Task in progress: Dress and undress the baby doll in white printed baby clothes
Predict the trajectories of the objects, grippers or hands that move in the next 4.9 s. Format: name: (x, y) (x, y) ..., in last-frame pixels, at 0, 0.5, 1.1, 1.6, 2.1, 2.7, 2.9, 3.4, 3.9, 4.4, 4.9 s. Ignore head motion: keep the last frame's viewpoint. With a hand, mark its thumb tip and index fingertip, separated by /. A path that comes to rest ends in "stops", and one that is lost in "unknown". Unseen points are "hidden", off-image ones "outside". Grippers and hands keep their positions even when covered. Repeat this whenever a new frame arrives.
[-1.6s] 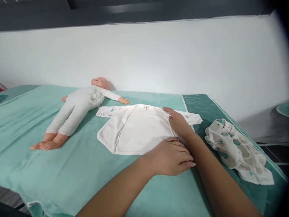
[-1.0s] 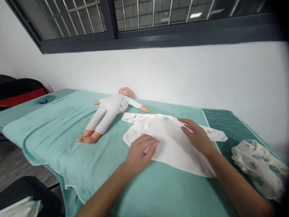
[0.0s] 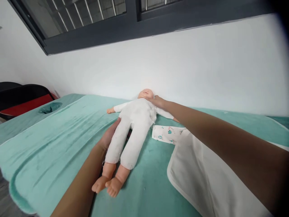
baby doll: (136, 117) (199, 127) (276, 161) (248, 165) (280, 178) (266, 172) (259, 171) outside (256, 154) (253, 157) (251, 159)
white printed baby shirt: (212, 172) (212, 172) (212, 172) (185, 167) (191, 162) (191, 162) (195, 166) (191, 157) (190, 158) outside outside
left hand: (123, 118)/(131, 125) (185, 139)/(184, 135) (274, 166)/(252, 174) (203, 149)/(203, 143) (192, 134)/(189, 136) (186, 132)/(183, 134) (204, 138)/(203, 140) (192, 136)/(189, 137) (198, 135)/(191, 137) (247, 128)/(235, 131) (265, 153)/(249, 148)
right hand: (145, 98)/(151, 97) (207, 88)/(204, 85) (268, 116)/(259, 112) (197, 135)/(196, 131) (213, 130)/(210, 124) (214, 138)/(218, 134) (207, 135)/(211, 132) outside/(287, 116) outside outside outside/(277, 141)

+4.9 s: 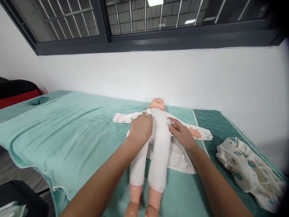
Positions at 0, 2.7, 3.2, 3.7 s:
white printed baby shirt: (174, 147) (147, 131) stops
left hand: (149, 121)/(148, 121) (120, 122)/(120, 118) stops

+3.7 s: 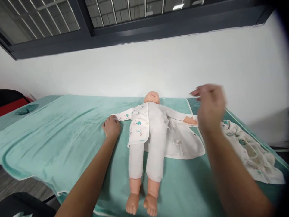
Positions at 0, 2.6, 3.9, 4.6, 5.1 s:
baby doll: (153, 127) (153, 127) (149, 129) (149, 130) (150, 133)
white printed baby shirt: (143, 125) (143, 125) (173, 135) hidden hidden
left hand: (115, 119)/(115, 116) (160, 103)/(162, 103) (169, 111)/(172, 110) (169, 111)/(171, 109) (170, 115)/(170, 114)

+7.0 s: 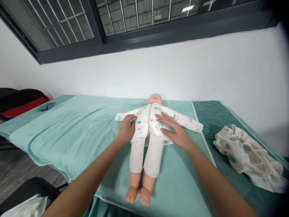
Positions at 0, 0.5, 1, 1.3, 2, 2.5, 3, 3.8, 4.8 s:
baby doll: (149, 130) (149, 130) (149, 130) (149, 130) (149, 130) (149, 130) (149, 130) (155, 129) (156, 126)
white printed baby shirt: (151, 122) (152, 124) (155, 124) (155, 126) (152, 124) (151, 126) (154, 127) (156, 123) (158, 120)
left hand: (134, 122)/(138, 118) (134, 146)/(136, 141) (136, 142)/(138, 141) (134, 146)/(135, 146) (134, 147)/(136, 147) (132, 144)/(136, 146) (130, 139)/(132, 140) (145, 114)/(149, 114) (125, 109)/(127, 108)
right hand: (162, 129)/(157, 121) (169, 142)/(171, 134) (177, 142)/(177, 138) (181, 149)/(180, 137) (162, 150)/(154, 140) (150, 110)/(150, 114) (168, 108)/(164, 106) unknown

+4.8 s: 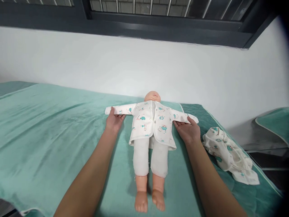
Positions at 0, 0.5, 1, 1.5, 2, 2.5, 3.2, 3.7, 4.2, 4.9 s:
white printed baby shirt: (153, 122) (152, 123) (152, 123) (152, 123) (152, 123) (152, 122) (159, 119) (162, 119) (172, 125) (172, 128)
left hand: (113, 108)/(117, 107) (107, 111)/(108, 108) (107, 112)/(103, 109) (115, 112)/(112, 106) (140, 115)/(141, 108) (151, 128)/(151, 113) (144, 122)/(147, 118) (132, 117)/(129, 113) (123, 117)/(121, 110) (134, 119)/(134, 116)
right hand: (187, 118)/(184, 115) (196, 118)/(196, 116) (196, 122)/(201, 119) (174, 119)/(177, 112) (161, 122)/(159, 113) (157, 127)/(157, 115) (160, 135)/(158, 127) (167, 126)/(169, 125) (183, 120)/(186, 117) (186, 134)/(190, 130)

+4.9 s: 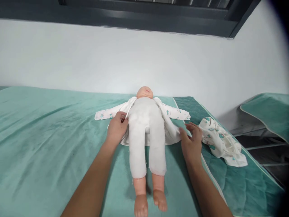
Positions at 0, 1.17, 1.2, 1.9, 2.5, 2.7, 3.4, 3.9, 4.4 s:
white printed baby shirt: (167, 123) (166, 122) (166, 122) (125, 117) (122, 120) stops
white printed baby pants: (220, 140) (220, 140) (220, 140) (220, 140) (220, 140) (220, 140) (213, 134) (214, 136) (277, 161)
left hand: (127, 118)/(127, 115) (124, 131)/(129, 119) (123, 131)/(129, 119) (127, 130)/(128, 129) (128, 129)/(127, 134) (129, 135)/(128, 142) (130, 168)/(135, 165) (165, 204)/(172, 194) (159, 174)/(161, 167)
right hand: (181, 128)/(184, 124) (175, 139)/(170, 123) (175, 140)/(170, 124) (164, 147)/(161, 145) (167, 149)/(163, 149) (167, 147)/(163, 148) (220, 140)/(222, 135) (223, 137)/(227, 138) (284, 121)/(278, 109)

